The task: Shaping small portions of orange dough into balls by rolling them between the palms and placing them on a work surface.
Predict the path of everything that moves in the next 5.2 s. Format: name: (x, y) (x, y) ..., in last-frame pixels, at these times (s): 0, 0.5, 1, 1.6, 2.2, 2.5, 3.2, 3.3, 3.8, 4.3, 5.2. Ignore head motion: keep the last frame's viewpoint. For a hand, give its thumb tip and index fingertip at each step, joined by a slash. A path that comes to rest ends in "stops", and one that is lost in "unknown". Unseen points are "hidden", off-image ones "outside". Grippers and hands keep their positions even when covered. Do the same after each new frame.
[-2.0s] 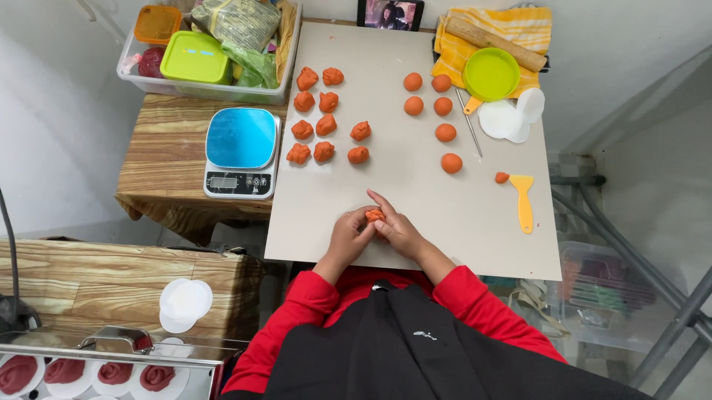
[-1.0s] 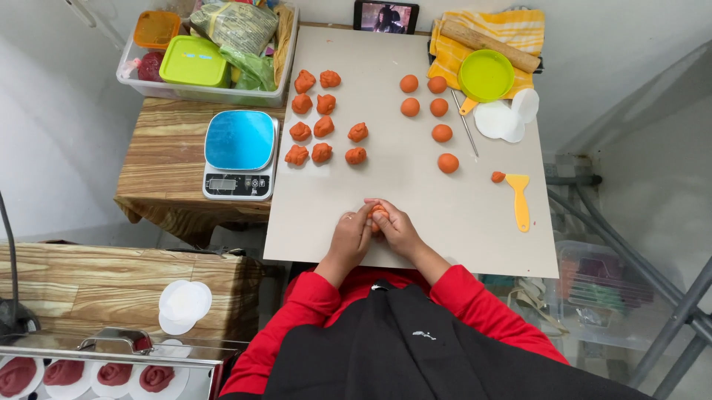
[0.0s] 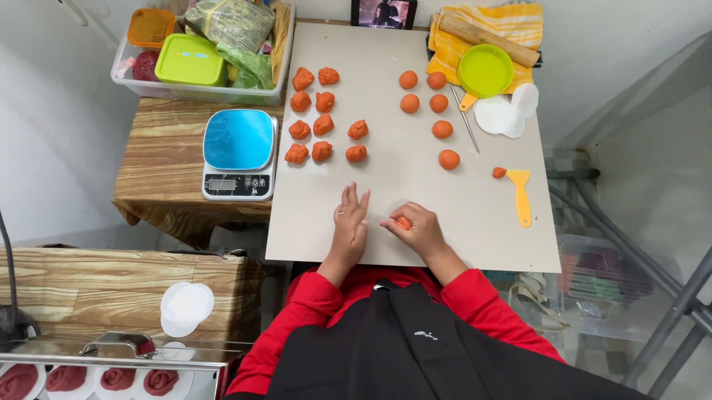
left hand: (363, 223)/(368, 192) (355, 210)/(352, 185) (353, 209)/(355, 187) (355, 209)/(357, 188) (359, 211)/(368, 198) (359, 211)/(370, 201) stops
right hand: (381, 224)/(390, 217) (353, 191)/(375, 178) (373, 204)/(396, 215) (362, 175)/(382, 167) (398, 220)/(420, 237) (375, 205)/(397, 191) (410, 215)/(414, 207) (415, 218)/(425, 220) (373, 175)/(390, 177) (388, 211)/(405, 214) (370, 173)/(381, 178)

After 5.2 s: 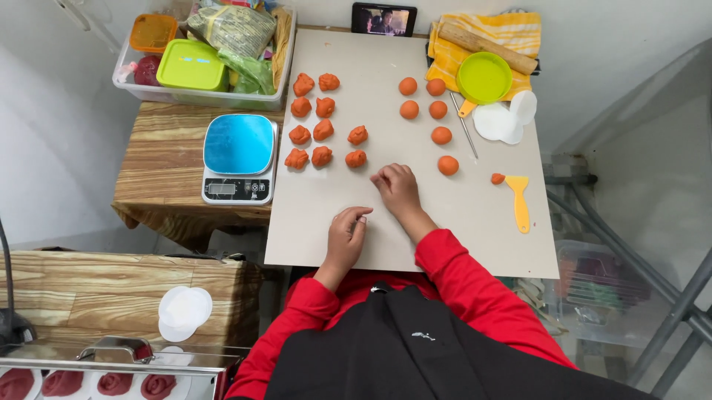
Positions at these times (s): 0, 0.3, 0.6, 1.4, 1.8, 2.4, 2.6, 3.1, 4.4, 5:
right hand: (370, 176)/(381, 182) (399, 223)/(414, 227) (373, 205)/(395, 199) (389, 226)/(403, 222) (368, 179)/(392, 170) (404, 218)/(414, 219) (382, 228)/(403, 222) (361, 177)/(373, 174) (376, 213)/(390, 216) (377, 178)/(391, 176)

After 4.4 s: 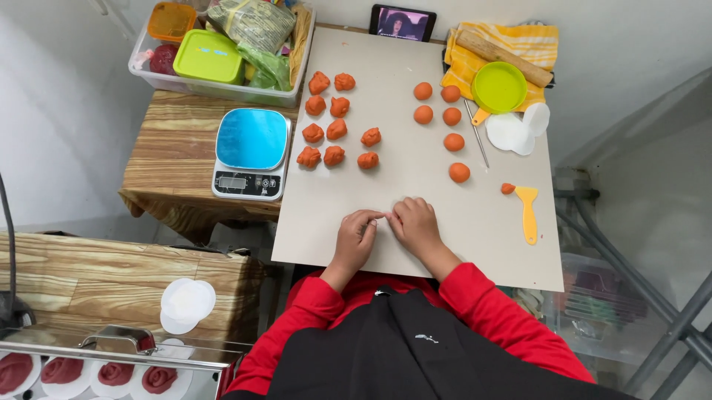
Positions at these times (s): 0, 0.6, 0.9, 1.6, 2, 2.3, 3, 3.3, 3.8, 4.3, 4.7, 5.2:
right hand: (386, 216)/(400, 220) (389, 182)/(402, 180) (391, 177)/(400, 180) (381, 192)/(401, 190) (383, 192)/(399, 197) (409, 235)/(427, 238) (383, 192)/(397, 200) (403, 213)/(421, 212) (387, 173)/(403, 183) (391, 214)/(411, 210) (386, 172)/(400, 174) (420, 232)/(427, 234)

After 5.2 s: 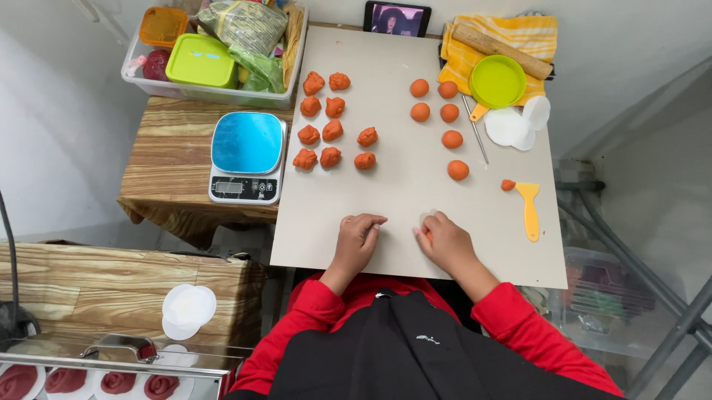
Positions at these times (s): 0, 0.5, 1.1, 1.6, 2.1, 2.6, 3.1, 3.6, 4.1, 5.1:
orange dough portion: (431, 236) hidden hidden hidden hidden hidden (416, 225) hidden hidden hidden
right hand: (419, 234)/(426, 235) (380, 169)/(402, 164) (400, 244)/(420, 242) (373, 187)/(390, 183) (393, 224)/(413, 232) (376, 201)/(395, 204) (404, 224)/(414, 222) (376, 211)/(393, 219) (385, 179)/(393, 186) (377, 188)/(394, 195)

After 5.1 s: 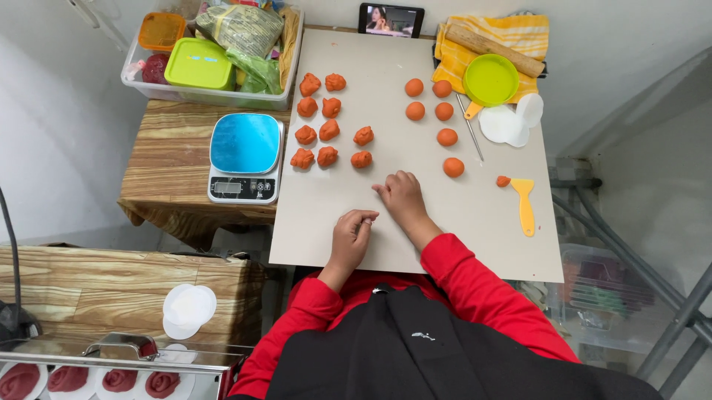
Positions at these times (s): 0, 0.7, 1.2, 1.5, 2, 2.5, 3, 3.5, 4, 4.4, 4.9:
orange dough portion: hidden hidden hidden hidden hidden hidden hidden (396, 214) (403, 195) (398, 200) (374, 218)
right hand: (374, 186)/(392, 192) (370, 178)/(382, 185) (391, 212)/(403, 213) (374, 177)/(385, 182) (389, 207)/(403, 206) (375, 197)/(380, 196) (374, 176)/(394, 180) (384, 215)/(388, 209) (398, 192)/(401, 179) (397, 201)/(397, 187) (383, 214)/(370, 209)

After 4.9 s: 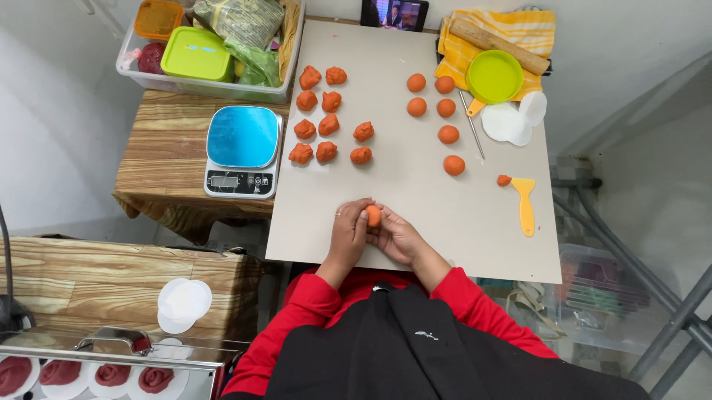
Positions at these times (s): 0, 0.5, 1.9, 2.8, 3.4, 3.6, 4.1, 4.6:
left hand: (363, 211)/(373, 201) (374, 217)/(377, 199) (384, 229)/(381, 200) (365, 213)/(366, 208) (362, 218)/(371, 200) (368, 218)/(376, 204) (361, 213)/(371, 198) (375, 222)/(380, 215)
right hand: (382, 212)/(369, 206) (378, 212)/(367, 213) (382, 212)/(375, 213) (365, 229)/(369, 206) (369, 229)/(376, 201) (374, 226)/(375, 205) (373, 222)/(373, 208) (383, 218)/(382, 215)

